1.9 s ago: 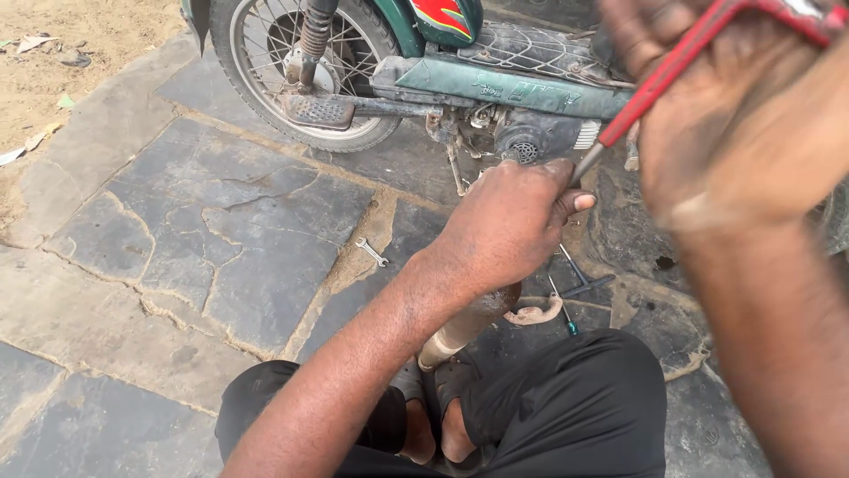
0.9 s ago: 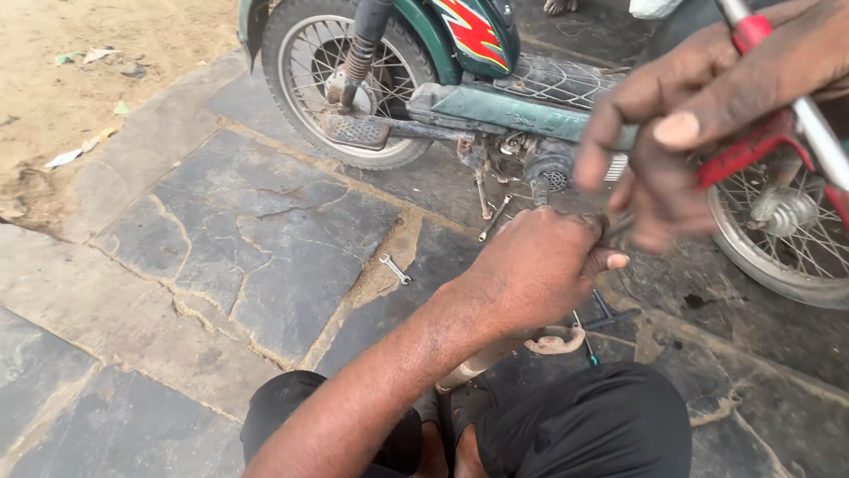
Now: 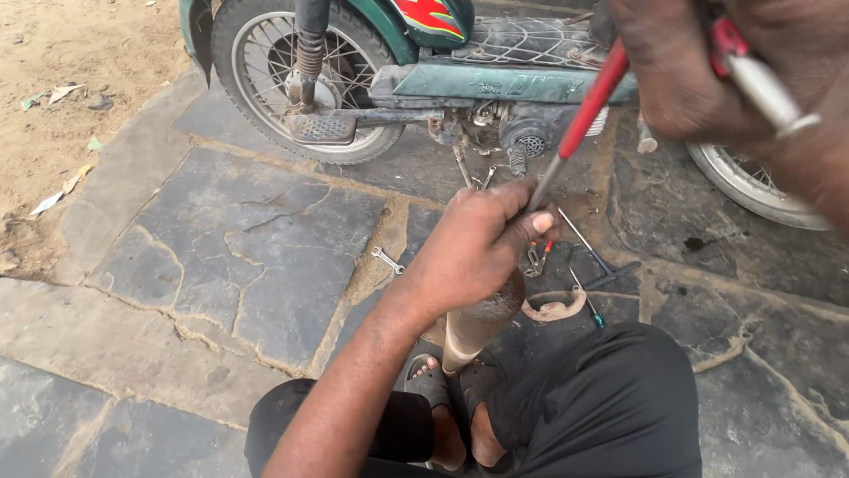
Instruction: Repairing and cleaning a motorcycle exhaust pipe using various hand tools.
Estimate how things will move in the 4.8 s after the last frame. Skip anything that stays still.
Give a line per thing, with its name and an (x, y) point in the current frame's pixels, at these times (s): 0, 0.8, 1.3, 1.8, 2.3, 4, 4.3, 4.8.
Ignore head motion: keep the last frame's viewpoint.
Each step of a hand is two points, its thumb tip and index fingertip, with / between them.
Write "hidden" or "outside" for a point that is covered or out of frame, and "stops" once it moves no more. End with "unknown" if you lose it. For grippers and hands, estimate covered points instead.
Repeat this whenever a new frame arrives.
red T-handle socket wrench: (590, 106) (623, 134) (561, 194) (582, 157) (564, 181) (602, 173) (561, 149) (559, 140)
rusty exhaust muffler: (478, 319) (494, 332) (487, 312) (487, 334) (489, 328) (486, 321) stops
left hand: (553, 212)/(555, 216) (536, 260)/(532, 242) (548, 253)/(535, 244) (547, 272)/(544, 259) (530, 289)/(517, 277) (606, 215)/(587, 214) (578, 190)/(578, 159) (627, 199)/(539, 124)
right hand: (641, 53)/(615, 62) (595, 59)/(558, 45) unknown

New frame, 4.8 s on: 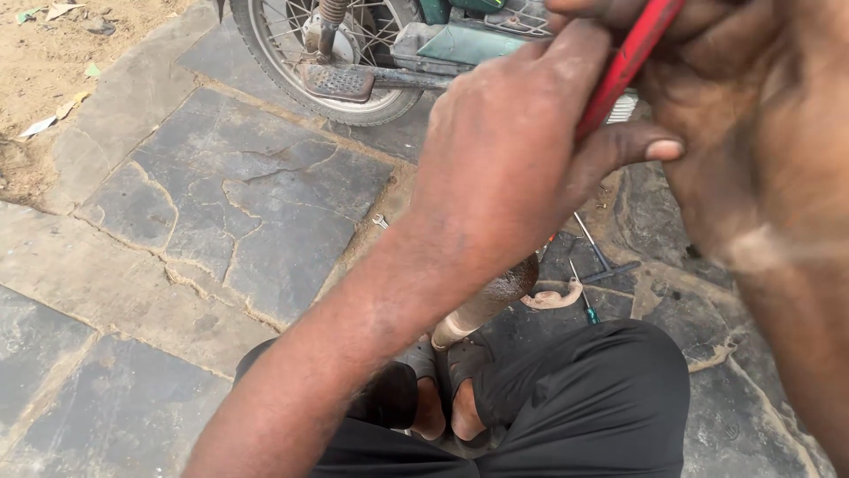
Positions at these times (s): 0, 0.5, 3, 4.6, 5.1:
red T-handle socket wrench: (608, 93) (625, 95) hidden (567, 375) hidden
red-handled groove-joint pliers: (551, 224) (551, 224) (551, 224) (569, 210) (778, 194)
left hand: (674, 162)/(592, 69) (610, 119)/(643, 80) (502, 212)/(489, 218) unknown

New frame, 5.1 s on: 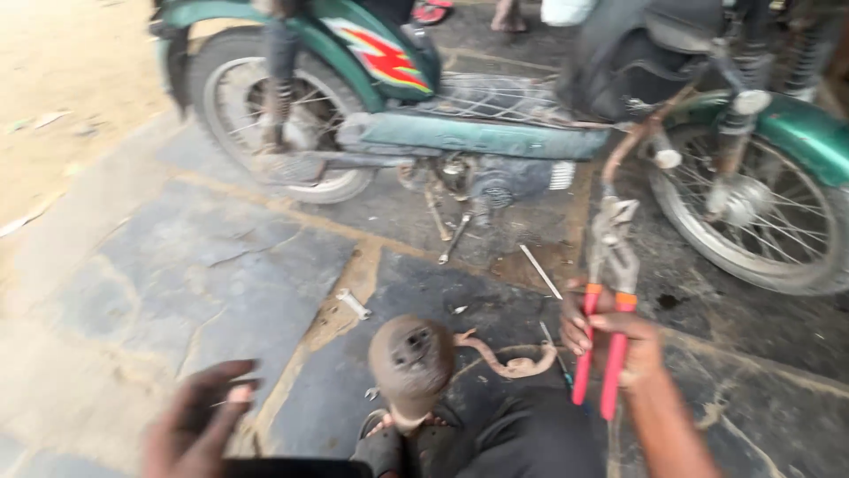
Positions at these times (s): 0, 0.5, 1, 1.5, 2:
red-handled groove-joint pliers: (608, 299) outside outside (443, 368) (407, 392)
rusty exhaust muffler: (411, 372) (411, 372) (411, 372) (447, 376) (437, 379)
left hand: (245, 399)/(242, 377) outside outside/(516, 465) outside (396, 465)/(379, 468)
right hand: (602, 318)/(571, 299) (512, 428)/(519, 459) (478, 465)/(523, 405) (584, 350)/(544, 290) (570, 433)/(552, 359)

